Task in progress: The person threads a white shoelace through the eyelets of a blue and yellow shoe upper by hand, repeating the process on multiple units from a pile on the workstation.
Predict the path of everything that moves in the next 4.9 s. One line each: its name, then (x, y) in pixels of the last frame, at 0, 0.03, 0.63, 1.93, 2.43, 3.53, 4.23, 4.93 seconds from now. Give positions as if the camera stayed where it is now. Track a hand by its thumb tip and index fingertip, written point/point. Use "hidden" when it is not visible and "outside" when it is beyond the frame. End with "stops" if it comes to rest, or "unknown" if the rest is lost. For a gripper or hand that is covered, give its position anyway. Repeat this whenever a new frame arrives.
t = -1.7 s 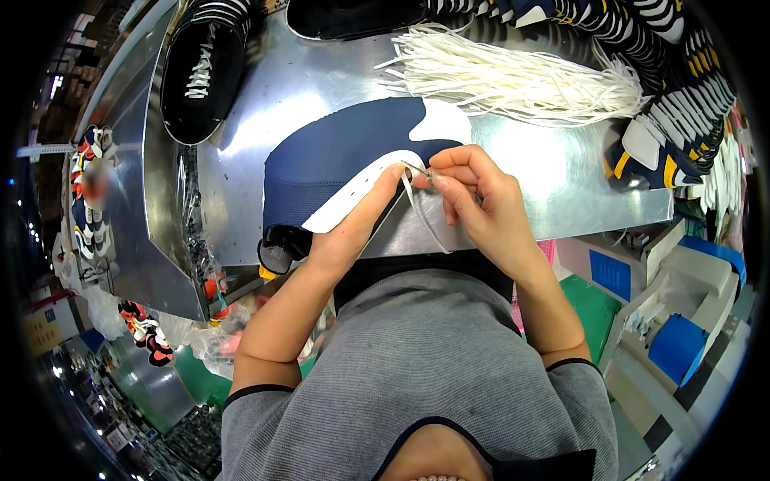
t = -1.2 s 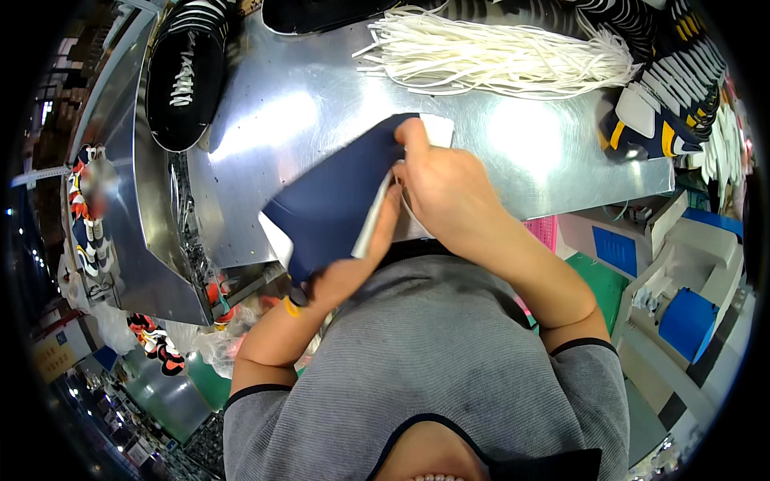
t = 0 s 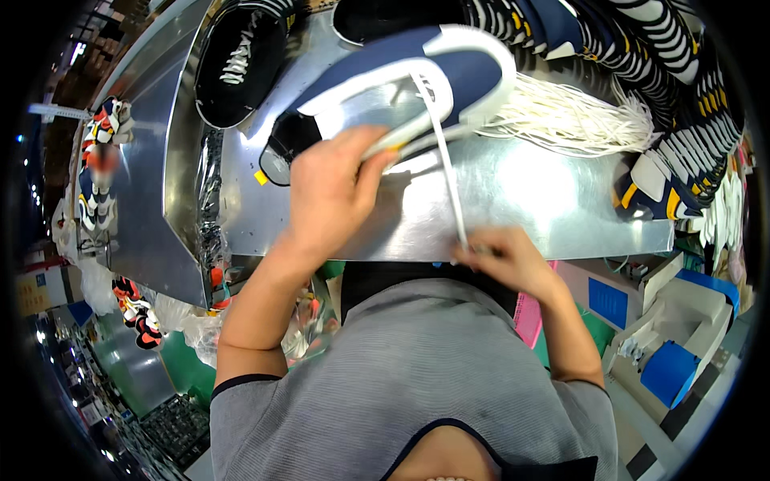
navy, white and yellow shoe upper: (385, 96) (382, 87) (401, 170) (418, 175) (405, 156) (416, 179) (444, 167) (446, 161)
white shoelace: (446, 162) (447, 162) (465, 195) (442, 165) (446, 234) (450, 231) (484, 190) (454, 200)
lacing awl: (479, 249) (485, 265) (489, 179) hidden (530, 169) (520, 178) (538, 179) (466, 191)
left hand: (393, 152)/(388, 135) (386, 141)/(381, 125) (420, 209)/(420, 185) (440, 202)/(445, 190) (418, 206)/(417, 189) (420, 192)/(417, 191) (379, 180)/(390, 179) (442, 192)/(440, 188)
right hand: (465, 257)/(473, 259) (470, 275)/(480, 273) (463, 181)/(458, 170) (451, 206)/(458, 192) (483, 170)/(505, 152) (481, 179)/(502, 166) (513, 178)/(531, 162) (469, 197)/(459, 182)

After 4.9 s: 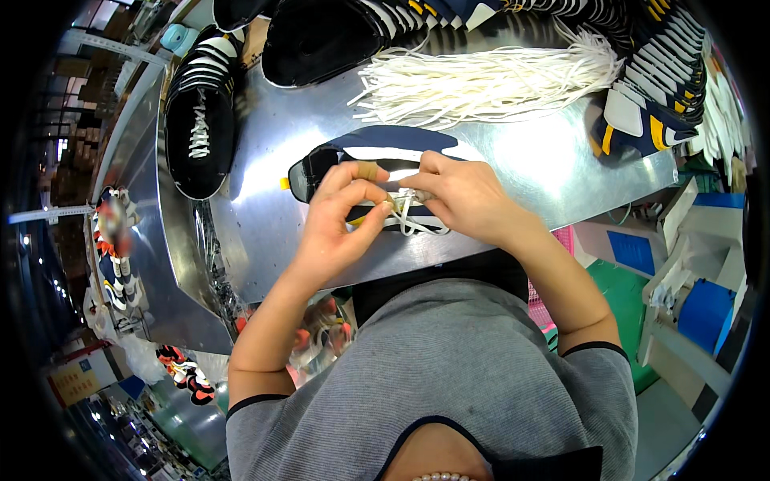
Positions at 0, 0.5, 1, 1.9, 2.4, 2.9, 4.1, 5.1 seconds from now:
navy, white and yellow shoe upper: (387, 174) (393, 182) (383, 179) (374, 191) (376, 189) (385, 194) (383, 202) (383, 213)
white shoelace: (407, 209) (448, 207) (429, 194) (424, 223) (428, 218) (428, 214) (421, 204) (412, 232)
lacing awl: (421, 195) (622, 253) (461, 174) (431, 189) (444, 187) hidden hidden (434, 219)
left hand: (387, 207)/(385, 204) (378, 196)/(373, 192) (378, 196)/(373, 181) (406, 193)/(403, 183) (403, 191)/(399, 179) (393, 196)/(400, 209) (398, 227)/(381, 219) (402, 252)/(392, 258)
right hand: (426, 199)/(411, 188) (566, 276)/(549, 238) (439, 171)/(436, 180) (417, 199)/(423, 189) (434, 192)/(434, 185) (458, 159)/(457, 141) (436, 227)/(439, 209) (421, 228)/(418, 217)

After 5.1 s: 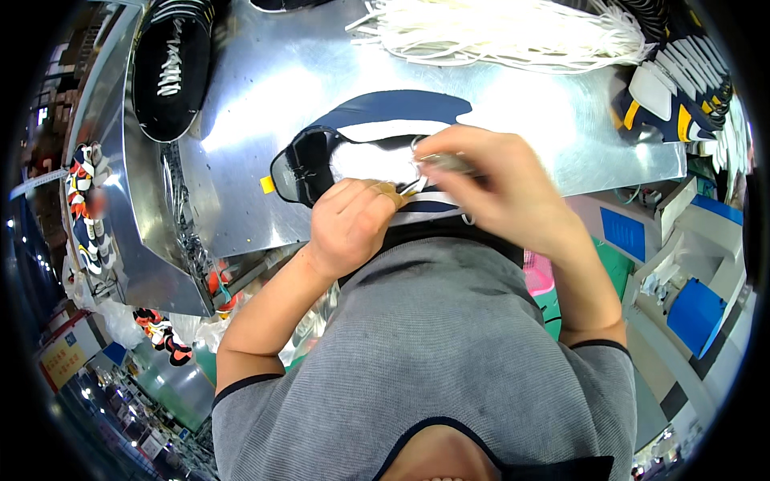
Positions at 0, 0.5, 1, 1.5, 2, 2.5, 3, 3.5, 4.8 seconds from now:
navy, white and yellow shoe upper: (379, 154) (393, 157) (376, 160) (375, 161) (390, 144) (391, 133) (370, 110) (355, 85) (389, 123)
white shoelace: (419, 178) (438, 169) (437, 176) (441, 182) (421, 198) (429, 136) (418, 121) (425, 100) (436, 115)
lacing awl: (448, 164) (504, 56) (440, 118) (455, 140) (472, 151) (488, 160) (481, 177) (482, 135) (474, 171)
left hand: (399, 202)/(387, 209) (404, 207)/(388, 168) (398, 154)/(371, 127) (400, 160)/(375, 130) (404, 171)/(397, 138) (362, 129)/(342, 102) (395, 143)/(377, 131) (410, 151)/(395, 139) (428, 156)/(398, 142)
right hand: (431, 173)/(428, 159) (447, 70)/(435, 57) (405, 136)/(409, 136) (432, 145)/(438, 127) (419, 157)/(422, 128) (456, 178)/(480, 157) (461, 177)/(467, 168) (430, 139)/(434, 138) (460, 169)/(468, 161)

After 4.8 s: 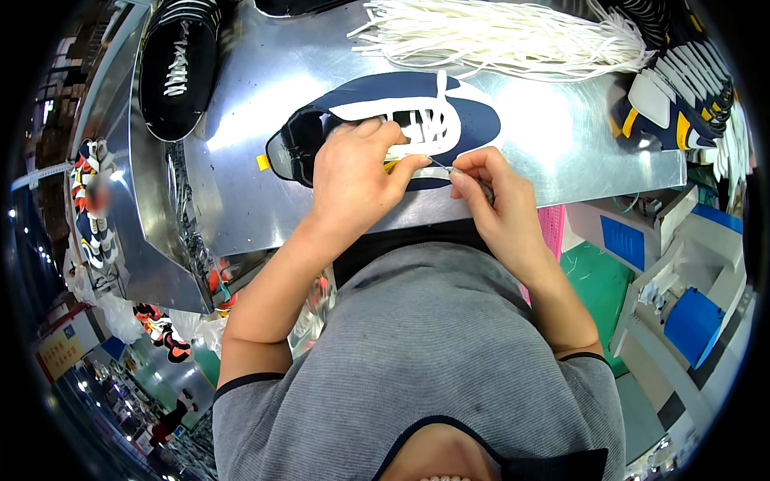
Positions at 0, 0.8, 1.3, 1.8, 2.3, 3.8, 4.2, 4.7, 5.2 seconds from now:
navy, white and yellow shoe upper: (385, 130) (369, 142) (360, 145) (369, 163) (367, 161) (378, 164) (394, 151) (385, 148) (384, 143)
white shoelace: (431, 123) (419, 170) (413, 164) (406, 165) (413, 170) (394, 162) (400, 168) (418, 146) (410, 129)
lacing awl: (467, 178) (545, 149) (433, 108) (444, 116) (431, 127) (418, 170) (429, 268) (495, 199) (437, 151)
left hand: (423, 163)/(394, 149) (394, 188)/(387, 184) (399, 192)/(390, 186) (384, 154)/(356, 114) (396, 154)/(372, 127) (388, 166)/(379, 126) (386, 122)/(385, 108) (371, 198)/(360, 159) (393, 183)/(380, 158)
right hand: (453, 176)/(462, 168) (503, 151)/(500, 127) (406, 126)/(397, 112) (406, 128)/(403, 127) (412, 133)/(416, 119) (419, 175)/(403, 159) (395, 255)/(386, 251) (459, 200)/(454, 193) (398, 154)/(406, 149)

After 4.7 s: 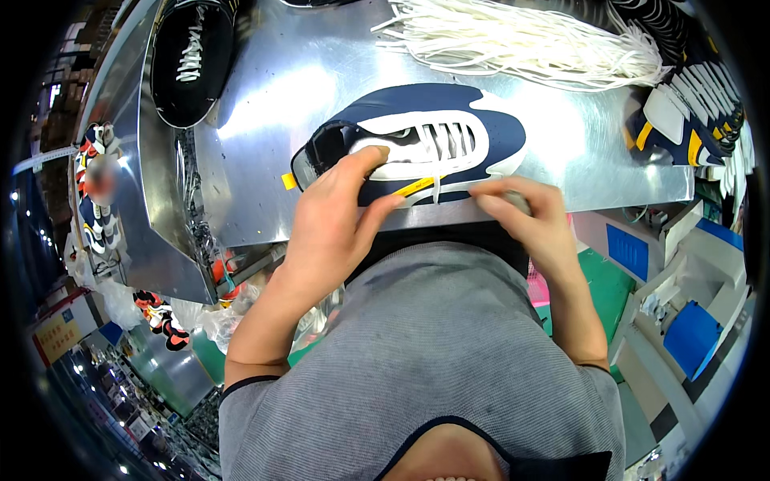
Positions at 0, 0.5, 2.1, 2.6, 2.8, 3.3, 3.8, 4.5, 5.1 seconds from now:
navy, white and yellow shoe upper: (409, 144) (407, 137) (406, 152) (409, 149) (421, 153) (210, 102) (188, 68) stops
white shoelace: (443, 144) (434, 126) (453, 152) (434, 149) (453, 160) (287, 85) (184, 60) stops
lacing awl: (515, 202) (460, 150) (490, 118) (467, 135) (490, 137) (462, 103) (457, 100) (451, 97) (513, 39)
left hand: (392, 194)/(384, 154) (414, 180)/(402, 154) (423, 191)/(418, 157) (412, 191)/(404, 147) (374, 241)/(342, 209) (232, 120)/(223, 116) (258, 21)/outside unknown
right hand: (479, 201)/(474, 194) (421, 151)/(429, 146) (463, 121)/(463, 110) (453, 137)/(456, 129) (475, 135)/(479, 133) (445, 108)/(446, 105) (437, 101)/(446, 93) (433, 98)/(441, 90) (494, 34)/(496, 26)

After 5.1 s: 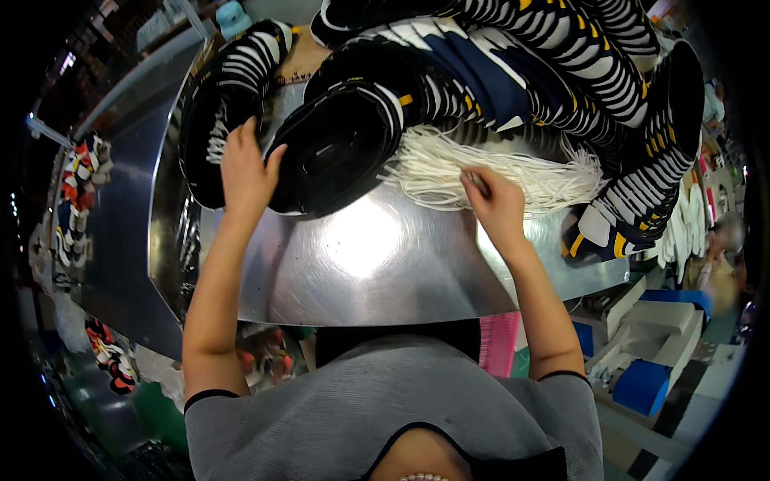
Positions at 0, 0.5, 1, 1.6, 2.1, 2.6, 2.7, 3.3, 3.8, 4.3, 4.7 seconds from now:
lacing awl: (478, 183) (442, 216) (433, 238) (420, 268) (410, 261) (405, 275) (407, 269) (413, 240) (418, 219) (394, 252) (402, 272)
navy, white and yellow shoe upper: (331, 154) (274, 181) (338, 247) (332, 282) (355, 255) (346, 256) (346, 257) (330, 284) (324, 252) (324, 236) (331, 222)
white shoelace: hidden hidden (433, 205) (441, 251) (381, 260) (377, 274) (376, 277) (380, 297) (378, 288) (364, 240) (362, 246)
small nested stack of shoe uppers: (367, 111) (329, 148) stops
left hand: (279, 145)/(251, 118) (219, 192)/(213, 185) (408, 311)/(419, 290) (352, 254)/(333, 275) (352, 236)/(381, 242) (366, 252)/(371, 243) (366, 252)/(369, 242) (374, 283)/(371, 261) (331, 257)/(328, 241) (348, 272)/(344, 262) (325, 255)/(319, 244)
right hand: (465, 179)/(467, 171) (443, 217)/(442, 209) (451, 217)/(452, 211) (391, 276)/(389, 258) (380, 261)/(378, 258) (386, 276)/(392, 264) (392, 271)/(397, 259) (381, 254)/(390, 243) (379, 242)/(401, 212) (363, 258)/(371, 251) (371, 282)/(376, 276)

